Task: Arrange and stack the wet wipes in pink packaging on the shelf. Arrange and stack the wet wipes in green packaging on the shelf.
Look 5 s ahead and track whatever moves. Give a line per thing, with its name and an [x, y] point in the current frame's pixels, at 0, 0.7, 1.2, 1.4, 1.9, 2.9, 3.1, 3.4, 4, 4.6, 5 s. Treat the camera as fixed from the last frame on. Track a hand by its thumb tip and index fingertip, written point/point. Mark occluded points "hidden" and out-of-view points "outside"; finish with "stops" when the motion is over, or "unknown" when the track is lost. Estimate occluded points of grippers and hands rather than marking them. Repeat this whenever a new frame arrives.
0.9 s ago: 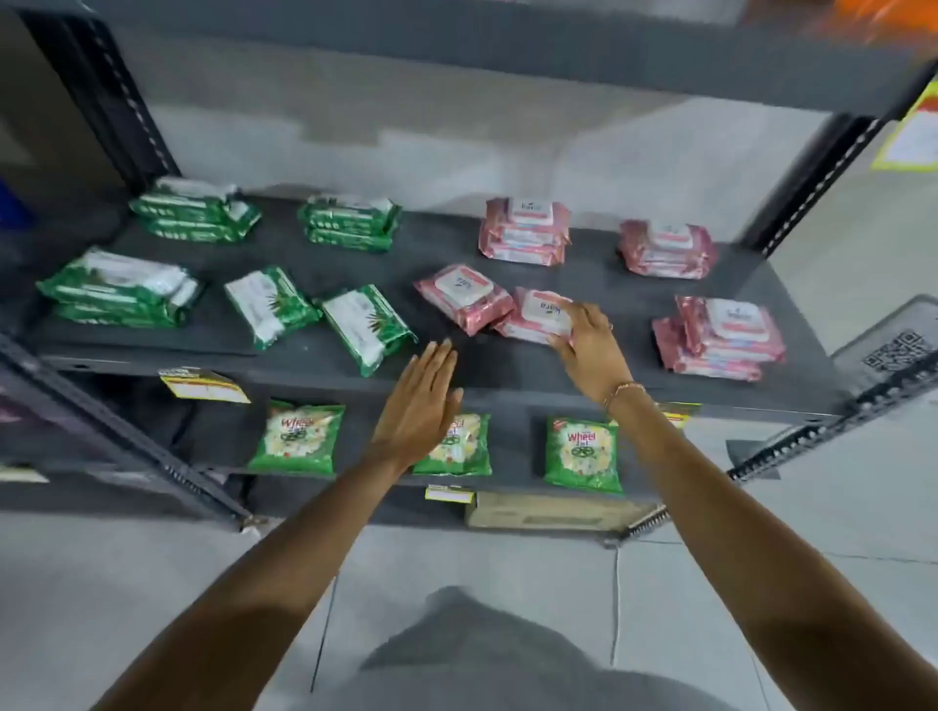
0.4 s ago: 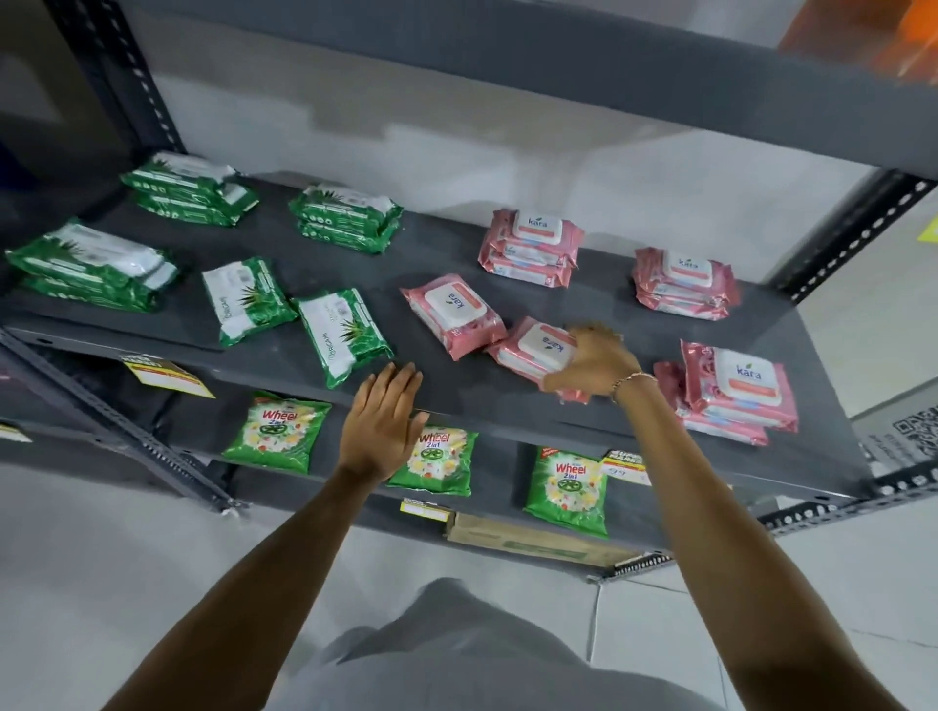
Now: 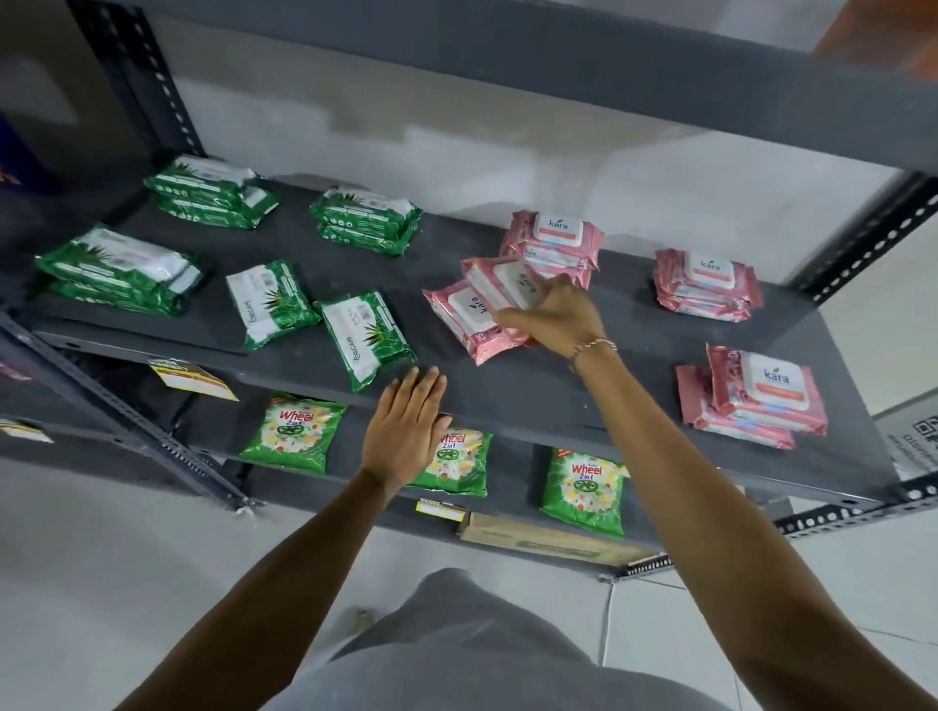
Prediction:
pink wet wipes pack: [507, 289] [482, 298] [516, 306] [506, 309] [534, 330] [547, 338] stops
pink wet wipes pack: [469, 321] [458, 324] [510, 348] [520, 346] [529, 371] [542, 379] stops
green wet wipes pack: [366, 337] [366, 337] [366, 337] [366, 337] [366, 337] [366, 337] [366, 337] [340, 324] [245, 254] [273, 275] [275, 285]
green wet wipes pack: [271, 302] [271, 302] [271, 302] [271, 302] [271, 302] [271, 302] [271, 302] [271, 302] [271, 302] [294, 322] [312, 321]
left hand: [445, 409]/[433, 386] [480, 346]/[467, 345] [490, 294]/[455, 305] [491, 313]/[466, 345] [514, 316]/[508, 338] [428, 286]/[426, 292] [260, 307]/[261, 292] [208, 370]/[208, 338] [217, 374]/[219, 343] [262, 287]/[267, 304] [258, 280]/[259, 326]
right hand: [497, 318]/[532, 299] [497, 282]/[501, 303] [520, 307]/[566, 315] [536, 274]/[535, 285] [558, 342]/[573, 366] [595, 290]/[589, 296] [406, 307]/[411, 299] [323, 364]/[380, 310] [248, 284]/[295, 255] [259, 298]/[304, 299] [324, 249]/[337, 287]

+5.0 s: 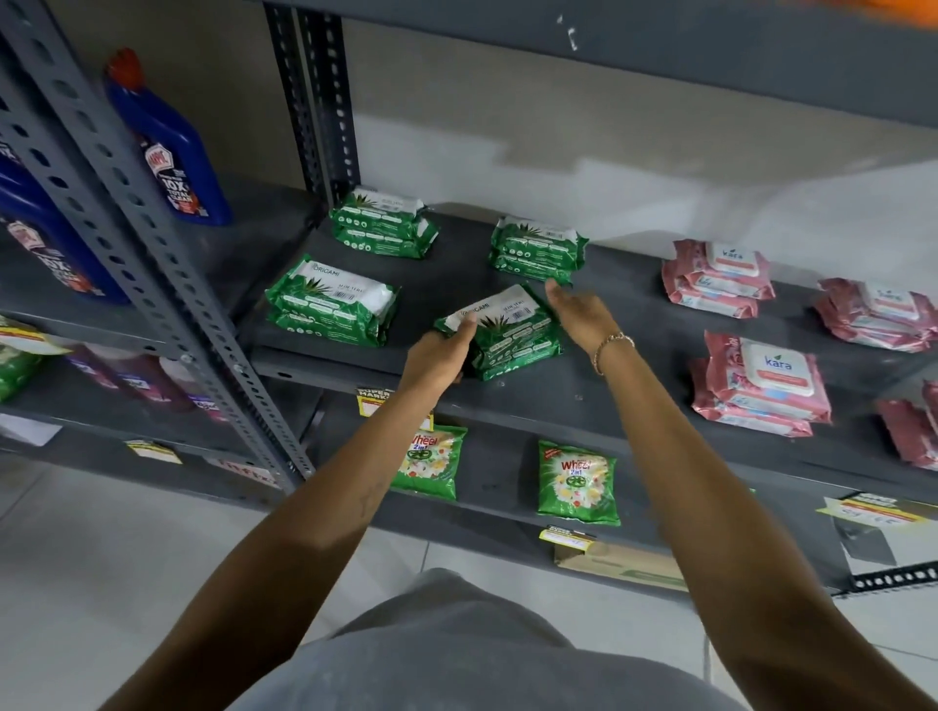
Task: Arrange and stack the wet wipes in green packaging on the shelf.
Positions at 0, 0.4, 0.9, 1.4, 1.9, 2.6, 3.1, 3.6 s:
green wet wipes pack: [498, 318] [512, 324] [511, 323] [516, 326] [522, 328] stops
left hand: [474, 312]/[463, 357] [488, 298]/[463, 324] [487, 309]/[470, 323] [496, 308]/[477, 321] [502, 307]/[485, 322] [497, 306]/[482, 330] [502, 309]/[468, 322] [567, 318]/[540, 287]
right hand: [542, 282]/[556, 320] [540, 329]/[550, 352] [537, 324]/[548, 349] [539, 337]/[546, 352] [544, 338]/[551, 353] [545, 335]/[549, 351] [557, 330]/[560, 355] [758, 349]/[761, 340]

